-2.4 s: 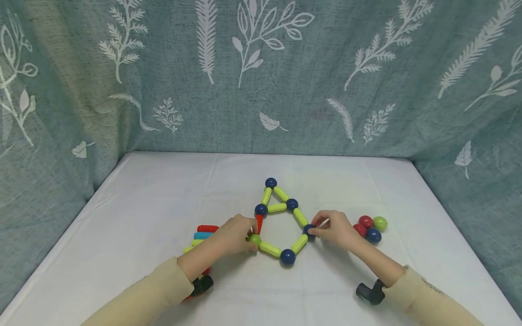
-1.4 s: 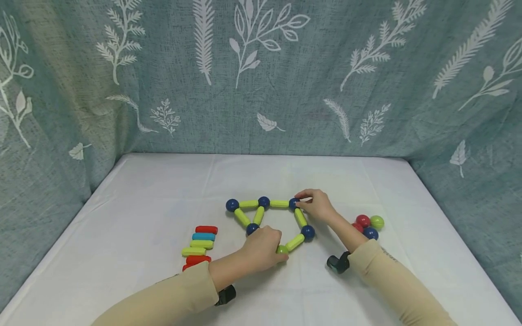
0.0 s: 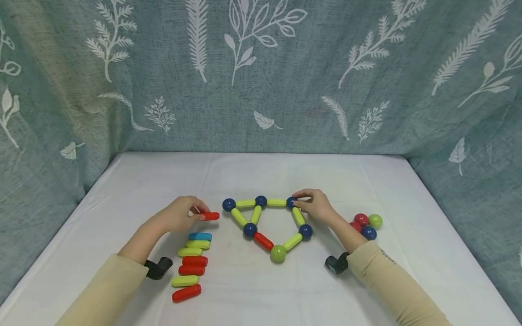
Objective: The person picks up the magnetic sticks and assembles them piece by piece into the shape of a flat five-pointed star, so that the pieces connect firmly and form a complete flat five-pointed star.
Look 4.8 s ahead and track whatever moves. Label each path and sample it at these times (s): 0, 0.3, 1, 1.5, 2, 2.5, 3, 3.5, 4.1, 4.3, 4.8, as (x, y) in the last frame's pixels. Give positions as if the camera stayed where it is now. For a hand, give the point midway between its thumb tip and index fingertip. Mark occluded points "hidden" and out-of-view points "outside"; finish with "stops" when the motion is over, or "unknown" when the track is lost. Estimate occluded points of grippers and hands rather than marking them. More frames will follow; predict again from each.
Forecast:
red magnetic stick: (210, 216) (248, 188) (271, 186) (270, 189) (271, 190) (270, 191) (270, 191) (257, 196) (244, 211) (243, 214) (242, 215)
left hand: (200, 214) (235, 189) (259, 187) (258, 190) (258, 190) (236, 200) (224, 204) (219, 228) (232, 259) (237, 264) (224, 249)
right hand: (283, 199) (283, 199) (282, 199) (282, 198) (282, 199) (286, 209) (294, 227) (296, 213) (286, 199) stops

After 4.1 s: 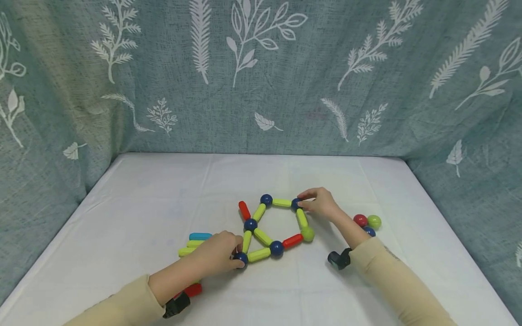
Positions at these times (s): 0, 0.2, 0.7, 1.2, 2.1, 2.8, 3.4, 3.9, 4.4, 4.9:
light blue magnetic stick: (201, 236) (201, 236) (201, 236) (201, 236) (210, 224) (250, 199) (249, 200) (248, 200) (248, 200) (257, 197)
left hand: (233, 258) (238, 263) (225, 249) (193, 230) (200, 222) (238, 198) (234, 197) (232, 240) (240, 264) (233, 256)

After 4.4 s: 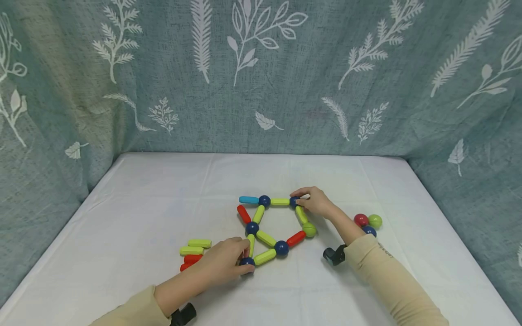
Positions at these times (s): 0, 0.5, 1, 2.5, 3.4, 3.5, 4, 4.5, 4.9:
red magnetic stick: (244, 215) (249, 209) (265, 196) (272, 195) stops
light blue magnetic stick: (249, 199) (258, 196) (278, 191) (287, 194) stops
lime green magnetic ball: (375, 221) (375, 221) (375, 221) (375, 221) (374, 220) (374, 220) (375, 212) (329, 185) (294, 176)
left hand: (241, 262) (235, 255) (223, 224) (225, 212) (225, 212) unknown
right hand: (283, 197) (291, 204) (299, 222) (349, 213) (361, 216) (361, 216) (361, 209) (317, 184) (281, 175)

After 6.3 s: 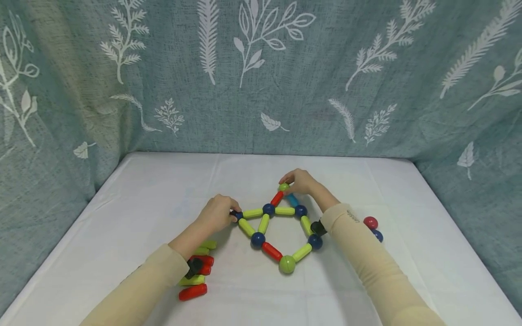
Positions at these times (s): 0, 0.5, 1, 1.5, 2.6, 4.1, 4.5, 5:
red magnetic stick: (277, 198) (277, 198) (277, 198) (277, 198) (256, 210) (251, 220) stops
light blue magnetic stick: (292, 200) (292, 200) (292, 200) (292, 200) (268, 200) (260, 207) stops
lime green magnetic ball: (284, 188) (284, 187) (284, 187) (284, 187) (251, 198) (241, 209) stops
lime green magnetic stick: (208, 244) (208, 244) (208, 244) (208, 244) (208, 244) (208, 244) (208, 243) (218, 220)
left hand: (231, 213) (231, 213) (230, 213) (231, 214) (238, 255) (208, 231) (196, 240) (206, 219)
right hand: (271, 188) (275, 187) (298, 213) (302, 235) (302, 206) (294, 199) stops

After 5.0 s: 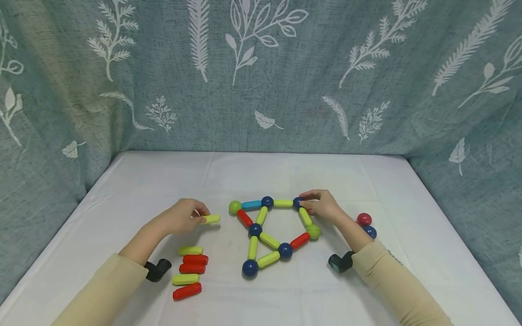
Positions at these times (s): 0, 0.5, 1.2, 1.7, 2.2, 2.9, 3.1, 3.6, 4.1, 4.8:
red magnetic stick: (245, 218) (245, 218) (245, 218) (245, 218) (245, 218) (245, 218) (244, 220) (246, 232) (256, 252) (263, 257)
light blue magnetic stick: (251, 205) (251, 205) (251, 205) (251, 205) (251, 205) (251, 205) (250, 207) (247, 216) (246, 236) (250, 243)
lime green magnetic ball: (235, 207) (235, 207) (235, 207) (235, 207) (235, 207) (234, 209) (233, 210) (231, 224) (236, 254) (244, 262)
lime green magnetic stick: (210, 219) (249, 190) (278, 190) (277, 193) (275, 193) (275, 193) (275, 193) (264, 195) (249, 208) (247, 214)
left hand: (199, 218) (236, 190) (265, 192) (263, 192) (233, 201) (230, 203) (229, 204) (226, 220) (230, 249) (221, 248)
right hand: (289, 199) (289, 199) (289, 199) (289, 199) (290, 200) (300, 227) (301, 226) (301, 214) (294, 203) (291, 200)

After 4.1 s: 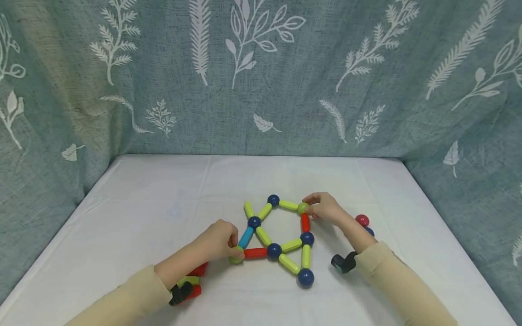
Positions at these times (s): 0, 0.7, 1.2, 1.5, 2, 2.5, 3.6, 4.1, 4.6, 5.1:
lime green magnetic ball: (236, 255) (243, 264) stops
lime green magnetic stick: (193, 252) (193, 252) (193, 252) (195, 251) (228, 216) (249, 201) (254, 203) stops
left hand: (230, 250) (220, 250) (188, 251) (188, 250) (220, 215) (242, 200) (246, 204) (245, 240) (238, 260) (239, 259)

